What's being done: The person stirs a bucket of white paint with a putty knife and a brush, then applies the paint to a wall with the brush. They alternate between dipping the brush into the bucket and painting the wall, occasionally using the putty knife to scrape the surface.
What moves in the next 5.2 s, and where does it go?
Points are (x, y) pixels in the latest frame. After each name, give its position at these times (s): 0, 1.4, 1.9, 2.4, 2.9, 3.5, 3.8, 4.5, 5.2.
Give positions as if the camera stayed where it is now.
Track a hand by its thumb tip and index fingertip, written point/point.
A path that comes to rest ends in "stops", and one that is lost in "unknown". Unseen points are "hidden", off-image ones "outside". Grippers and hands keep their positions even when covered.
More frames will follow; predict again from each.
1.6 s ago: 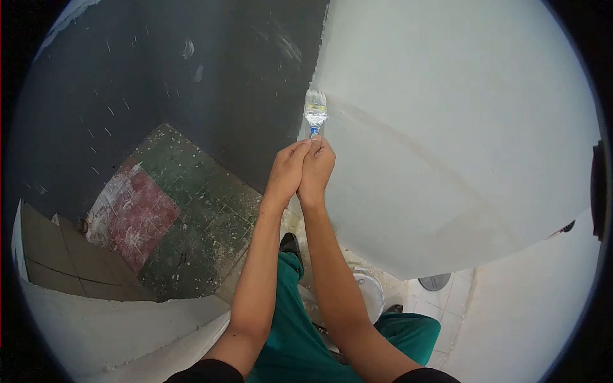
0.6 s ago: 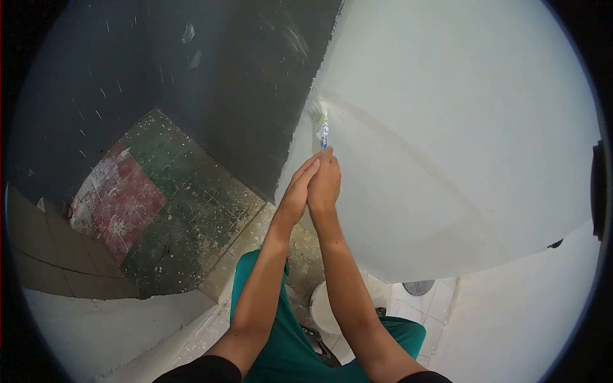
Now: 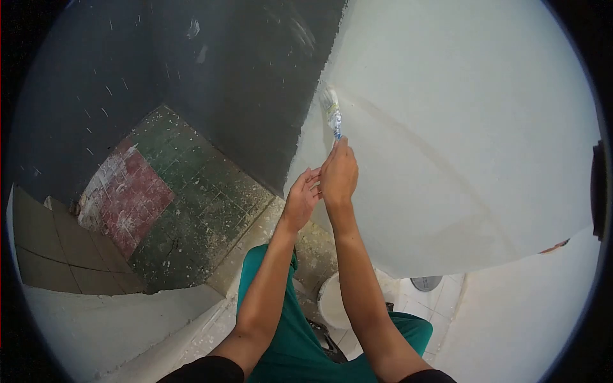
paintbrush with blue handle: (335, 119) (316, 145) (304, 177) (311, 156) (323, 141) (324, 148) (323, 158) (316, 158) (338, 143)
left hand: (306, 170)/(323, 170) (297, 185)/(311, 190) (302, 189)/(305, 195) (301, 174)/(306, 169) (309, 171)/(314, 166) (315, 179)/(314, 167) (316, 185)/(316, 184) (311, 186)/(309, 182) (325, 178)/(330, 169)
right hand: (336, 145)/(339, 147) (315, 172)/(325, 160) (302, 195)/(307, 195) (310, 165)/(300, 173) (318, 161)/(312, 167) (322, 165)/(312, 172) (316, 179)/(311, 184) (316, 178)/(304, 185) (334, 167)/(324, 169)

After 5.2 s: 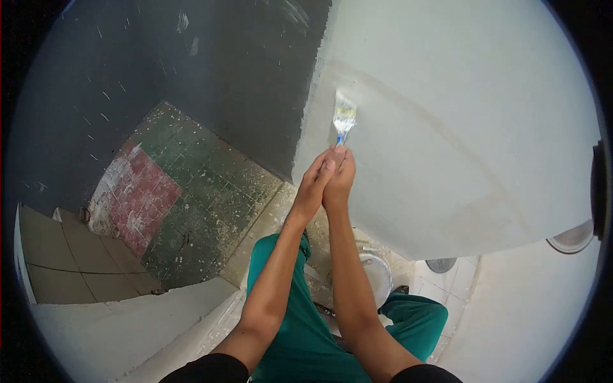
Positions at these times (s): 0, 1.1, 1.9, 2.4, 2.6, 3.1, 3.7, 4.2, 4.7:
paintbrush with blue handle: (343, 123) (325, 168) (337, 147) (352, 116) (350, 111) (348, 118) (376, 122) (345, 174) (385, 267)
left hand: (331, 161)/(336, 151) (317, 172)/(319, 175) (324, 174)/(326, 170) (339, 161)/(338, 148) (334, 159)/(333, 143) (331, 153)/(334, 143) (361, 164)/(361, 155) (345, 188)/(334, 194) (389, 271)/(379, 284)
right hand: (340, 148)/(330, 151) (315, 172)/(309, 176) (330, 166)/(321, 170) (347, 146)/(334, 151) (346, 141)/(334, 146) (341, 143)/(332, 149) (368, 150)/(355, 155) (339, 185)/(332, 191) (386, 272)/(380, 279)

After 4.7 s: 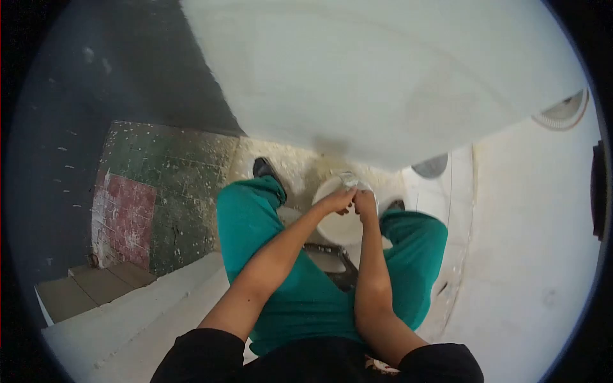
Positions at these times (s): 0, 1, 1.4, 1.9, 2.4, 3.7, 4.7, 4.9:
paintbrush with blue handle: (351, 184) (345, 209) (334, 211) hidden hidden hidden hidden hidden
putty knife with wooden handle: hidden (346, 185) (346, 185) (345, 187) (347, 184) (353, 195) (361, 196) (362, 199)
left hand: (355, 186)/(353, 204) (347, 209)/(347, 219) (339, 214)/(340, 220) (341, 223)/(339, 229) (348, 225)/(342, 231) (341, 231)/(338, 228) (346, 221)/(343, 218) (347, 221)/(346, 217)
right hand: (355, 189)/(351, 198) (342, 211)/(341, 220) (352, 201)/(357, 205) (341, 187)/(348, 193) (344, 182)/(348, 188) (350, 195)/(352, 198) (360, 201)/(362, 200) (362, 203)/(363, 201)

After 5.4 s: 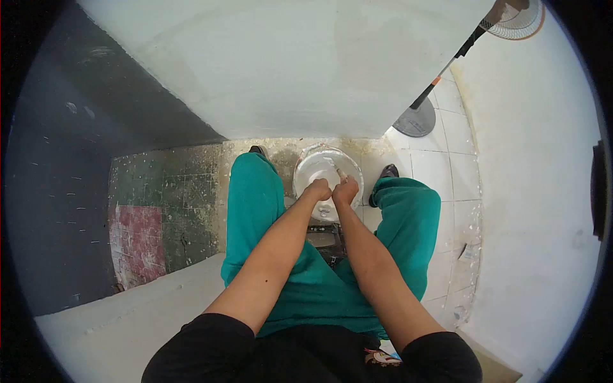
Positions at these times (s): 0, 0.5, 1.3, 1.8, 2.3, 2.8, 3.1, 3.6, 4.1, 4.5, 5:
putty knife with wooden handle: (340, 174) (338, 180) (341, 175) (338, 172) (338, 179) (337, 177) (336, 175) (330, 156) (307, 159) (172, 177) (132, 318)
left hand: (326, 193)/(323, 189) (328, 196)/(323, 196) (348, 189)/(336, 193) (339, 181)/(335, 187) (333, 195)/(331, 196) (339, 194)/(333, 200) (340, 188)/(330, 199) (333, 176)/(322, 184) (317, 179)/(313, 180) (168, 237)/(172, 236) (165, 337)/(157, 335)
right hand: (343, 184)/(345, 177) (343, 187)/(343, 191) (346, 188)/(342, 190) (338, 186)/(335, 187) (336, 197)/(333, 196) (333, 199)/(336, 194) (329, 200)/(331, 191) (327, 179)/(323, 174) (310, 176)/(306, 174) (184, 197)/(184, 193) (157, 327)/(161, 323)

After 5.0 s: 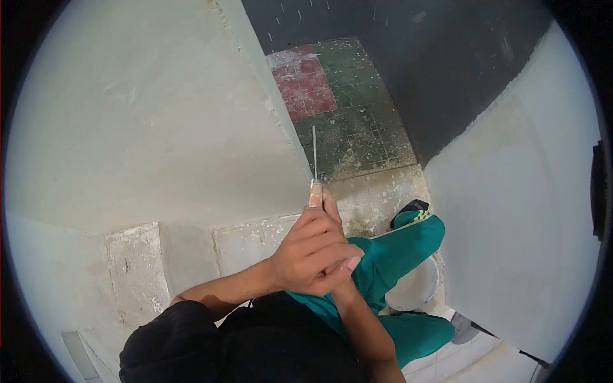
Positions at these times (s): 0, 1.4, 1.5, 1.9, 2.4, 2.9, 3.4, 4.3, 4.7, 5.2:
putty knife with wooden handle: (315, 174) (307, 169) (305, 172) (294, 175) (306, 202) (316, 173) (297, 185) (317, 184) (297, 188) (316, 199)
left hand: (350, 257)/(355, 253) (371, 283)/(385, 269) (362, 285)/(377, 274) (360, 297)/(374, 286) (367, 323)/(380, 316) (363, 311)/(376, 302) (362, 321)/(377, 314) (339, 288)/(342, 285) (340, 279)/(344, 273) (353, 290)/(361, 283)
right hand: (317, 212)/(312, 208) (307, 205)/(313, 192) (302, 206)/(307, 194) (286, 207)/(294, 196) (312, 224)/(308, 222) (310, 203)/(325, 183) (298, 221)/(303, 198) (305, 210)/(320, 193) (291, 211)/(304, 190) (312, 223)/(325, 205)

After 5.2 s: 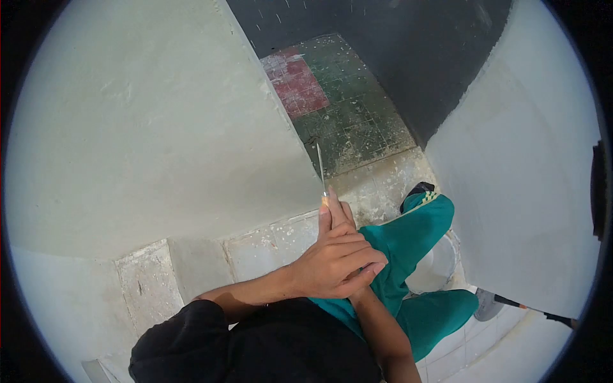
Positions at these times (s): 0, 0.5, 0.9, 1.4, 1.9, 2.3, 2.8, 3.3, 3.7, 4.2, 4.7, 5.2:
putty knife with wooden handle: (323, 184) (323, 175) (441, 127) (405, 153) (389, 158) (397, 162) (394, 161) (436, 158) (471, 144) (221, 264) (132, 291) (125, 300)
left hand: (376, 267)/(383, 259) (384, 264)/(392, 255) (461, 185)/(459, 183) (438, 159)/(436, 159) (443, 166)/(440, 165) (443, 168)/(440, 165) (445, 172)/(445, 170) (458, 179)/(455, 180) (466, 167)/(455, 172) (244, 269)/(253, 258) (229, 372)/(239, 359) (380, 345)/(373, 335)
right hand: (322, 209)/(333, 189) (322, 201)/(332, 183) (444, 151)/(439, 151) (409, 166)/(409, 160) (393, 169)/(393, 159) (397, 173)/(400, 166) (395, 166)/(394, 171) (433, 172)/(432, 172) (457, 168)/(464, 166) (242, 273)/(235, 261) (169, 303)/(162, 266) (283, 270)/(283, 266)

